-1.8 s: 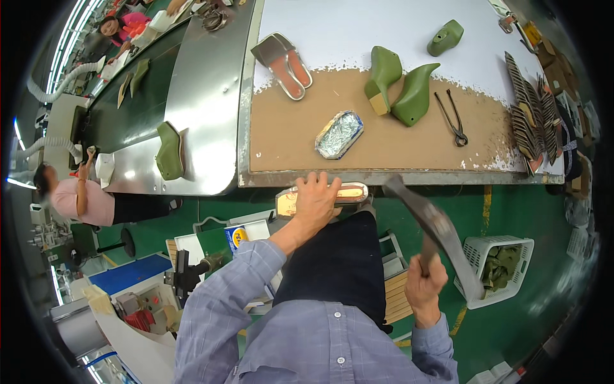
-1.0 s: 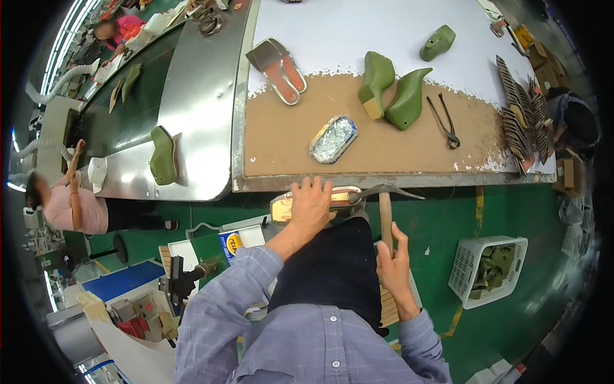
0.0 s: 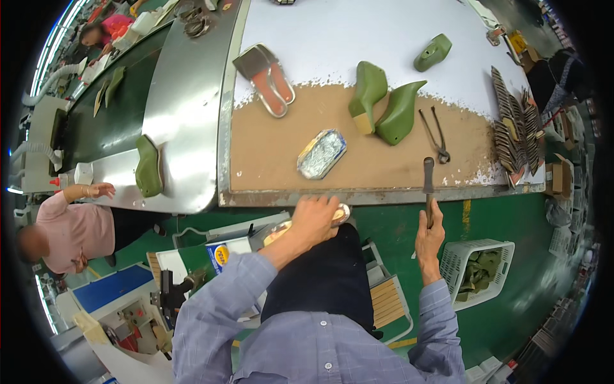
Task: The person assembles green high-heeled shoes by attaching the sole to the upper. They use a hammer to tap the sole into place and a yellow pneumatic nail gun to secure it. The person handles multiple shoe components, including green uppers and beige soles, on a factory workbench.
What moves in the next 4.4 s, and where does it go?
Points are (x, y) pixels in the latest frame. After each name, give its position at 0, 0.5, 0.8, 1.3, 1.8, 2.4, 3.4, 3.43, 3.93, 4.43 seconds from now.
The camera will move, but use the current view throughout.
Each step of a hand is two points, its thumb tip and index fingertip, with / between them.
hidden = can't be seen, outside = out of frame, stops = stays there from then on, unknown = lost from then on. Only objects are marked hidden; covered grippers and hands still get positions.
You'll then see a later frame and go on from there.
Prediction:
wooden-handled cobbler's hammer: (429, 190) (389, 181) (295, 205) (392, 181) (421, 169) stops
green shoe last with attached insole: (307, 224) (270, 168) (268, 171) (171, 158) stops
green shoe last: (399, 113) (399, 113) (399, 113) (399, 113) (396, 106) (411, 122) (280, 190) (273, 193) (316, 196) (306, 217)
orange and grey insole with silver trim: (261, 84) (261, 84) (261, 84) (261, 84) (261, 84) (227, 89) (245, 162) (230, 162) (309, 184) (304, 225)
left hand: (334, 230)/(334, 203) (282, 181)/(266, 148) (274, 178)/(266, 159) (180, 170)/(165, 172) (256, 107)/(242, 106) (235, 109)/(212, 102) (266, 177)/(297, 165) (260, 178)/(297, 168) (285, 163)/(279, 148) (312, 176)/(316, 162)
right hand: (420, 213)/(429, 199) (389, 217)/(390, 203) (329, 234)/(318, 220) (406, 213)/(406, 199) (390, 103)/(409, 87) (405, 114)/(421, 104) (299, 214)/(312, 166) (301, 219)/(312, 169) (345, 215)/(359, 189) (340, 227)/(335, 214)

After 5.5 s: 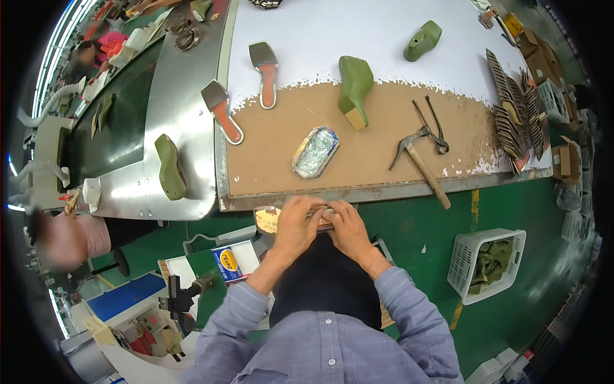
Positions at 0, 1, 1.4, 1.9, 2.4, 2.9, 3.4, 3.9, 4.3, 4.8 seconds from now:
wooden-handled cobbler's hammer: (419, 163) (406, 232) (371, 263) (382, 229) (379, 241) (410, 270) (363, 244) (374, 224) (378, 221) (401, 216)
left hand: (319, 209)/(319, 206) (330, 217)/(329, 214) (326, 217)/(329, 211) (321, 230)/(324, 203) (323, 231)/(325, 206) (325, 231)/(324, 208) (327, 232)/(325, 208) (321, 228)/(317, 207) (317, 228)/(316, 206) (317, 227)/(324, 203)
right hand: (328, 230)/(325, 213) (401, 259)/(410, 239) (369, 279)/(371, 262) (381, 252)/(385, 235) (374, 271)/(387, 250) (384, 282)/(389, 267) (368, 264)/(370, 256) (373, 256)/(381, 233) (380, 256)/(389, 230) (395, 239)/(406, 221)

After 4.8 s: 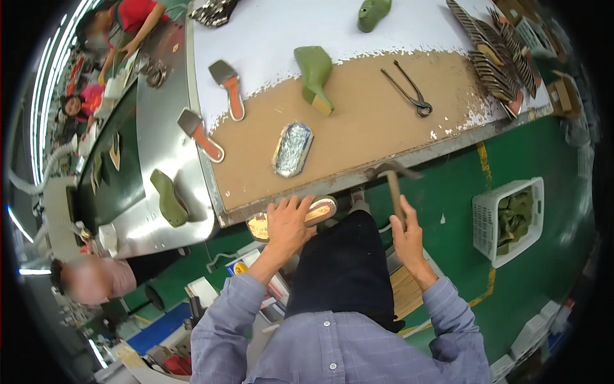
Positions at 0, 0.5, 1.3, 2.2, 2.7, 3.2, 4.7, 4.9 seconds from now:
wooden-handled cobbler's hammer: (395, 192) (398, 204) (404, 126) (396, 112) stops
green shoe last: (292, 219) (259, 233) (162, 192) (122, 237) stops
green shoe last with tan toe patch: (315, 79) (315, 79) (315, 79) (298, 61) (248, 222) (274, 217) (284, 217) (284, 215)
orange and grey insole with silver trim: (292, 218) (249, 219) (191, 188) (158, 209) stops
orange and grey insole with silver trim: (200, 135) (200, 135) (200, 135) (186, 136) (240, 192) (250, 195) (274, 212) (276, 212)
left hand: (311, 223)/(312, 197) (279, 253)/(288, 208) (190, 205)/(180, 213) (207, 147)/(193, 151) (273, 238)/(256, 191) (235, 213)/(252, 180) (292, 195)/(290, 194) (310, 207)/(308, 203)
right hand: (394, 218)/(401, 197) (395, 233)/(404, 213) (419, 151)/(419, 131) (310, 44)/(314, 52) (262, 176)/(254, 209) (313, 237)/(319, 198) (323, 221)/(310, 203) (336, 208)/(332, 182)

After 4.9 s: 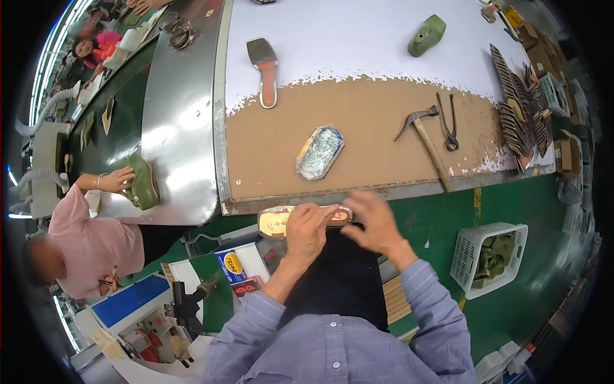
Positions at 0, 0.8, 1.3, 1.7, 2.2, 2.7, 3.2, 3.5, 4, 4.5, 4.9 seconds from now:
wooden-handled cobbler's hammer: (426, 140) (411, 213) (383, 249) (405, 227) (393, 231) (379, 232) (387, 243) (389, 226) (397, 217) (390, 174) (409, 143)
green shoe last with tan toe patch: (305, 221) (305, 221) (302, 223) (306, 219) (306, 223) (306, 222) (305, 222) (306, 221) (305, 222) (302, 223) (188, 164)
left hand: (329, 216)/(329, 213) (333, 214)/(336, 211) (332, 215)/(335, 210) (326, 223)/(324, 200) (326, 227)/(320, 206) (328, 228)/(319, 206) (329, 226)/(319, 205) (328, 228)/(319, 205) (327, 228)/(317, 203) (329, 230)/(329, 198) (193, 182)/(186, 184)
right hand: (351, 221)/(356, 196) (410, 242)/(416, 222) (376, 275)/(382, 256) (392, 254)/(402, 238) (382, 259)/(394, 242) (378, 264)/(382, 255) (371, 268)/(375, 257) (371, 258)/(381, 238) (394, 253)/(403, 229) (403, 213)/(396, 198) (422, 140)/(430, 133)

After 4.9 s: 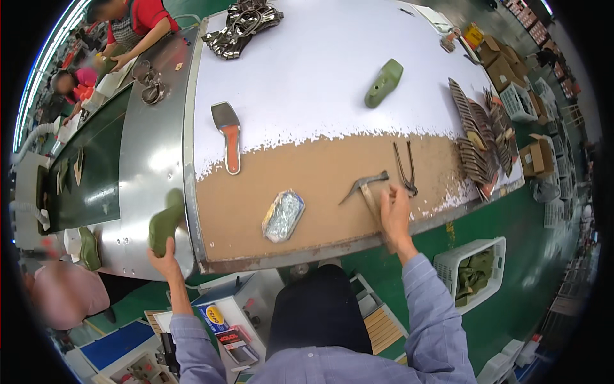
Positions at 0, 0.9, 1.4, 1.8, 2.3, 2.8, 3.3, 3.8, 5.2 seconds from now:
wooden-handled cobbler's hammer: (368, 198) (375, 203) (375, 203) (375, 203) (375, 203) (375, 203) (375, 203) (382, 222) (350, 279)
green shoe last: (384, 84) (309, 156) (280, 271) (272, 281) (272, 274) (268, 274) (275, 281) stops
orange and grey insole with silver trim: (229, 136) (244, 176) (259, 256) (264, 279) (267, 286) (264, 285) (275, 283) stops
left hand: (172, 242)/(165, 242) (257, 175)/(248, 166) (239, 252)/(243, 220) (238, 269)/(237, 259) (278, 219)/(278, 216) (269, 219)/(273, 213) (291, 276)/(292, 272) (301, 275)/(301, 274) (293, 287)/(295, 265)
right hand: (382, 192)/(390, 184) (322, 179)/(325, 160) (307, 277)/(311, 250) (304, 279)/(296, 271) (296, 282)/(288, 272) (291, 282)/(284, 273) (323, 260)/(330, 245) (381, 251)/(383, 231) (351, 300)/(355, 285)

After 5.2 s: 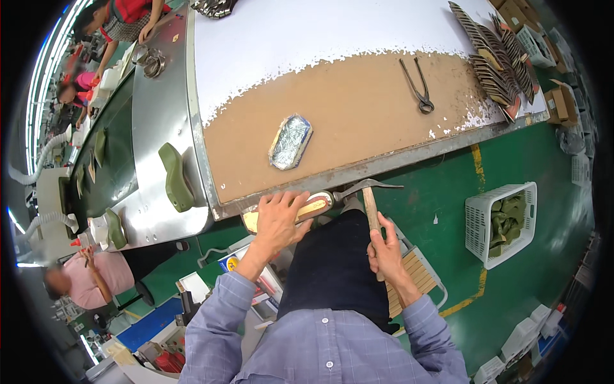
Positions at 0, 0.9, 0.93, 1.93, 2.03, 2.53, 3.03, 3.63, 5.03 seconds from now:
wooden-handled cobbler's hammer: (370, 206) (353, 223) (350, 218) (363, 209) (383, 205) (378, 127) (388, 121) stops
green shoe last with tan toe patch: (176, 178) (176, 178) (176, 178) (176, 178) (176, 178) (176, 178) (176, 178) (170, 167) (111, 222)
green shoe last: (288, 213) (287, 212) (286, 213) (288, 212) (287, 212) (290, 217) (201, 169) (194, 149) (125, 225)
left hand: (308, 221)/(307, 195) (312, 219)/(306, 195) (312, 219)/(306, 195) (312, 220)/(305, 196) (312, 219)/(305, 196) (317, 220)/(307, 191) (223, 186)/(214, 186) (201, 170)/(181, 178) (140, 205)/(128, 204)
right hand: (373, 231)/(377, 214) (363, 248)/(368, 234) (357, 245)/(361, 231) (364, 237)/(373, 218) (373, 240)/(383, 222) (389, 165)/(388, 143) (406, 212)/(406, 201) (398, 224)/(398, 218) (415, 240)/(417, 236)

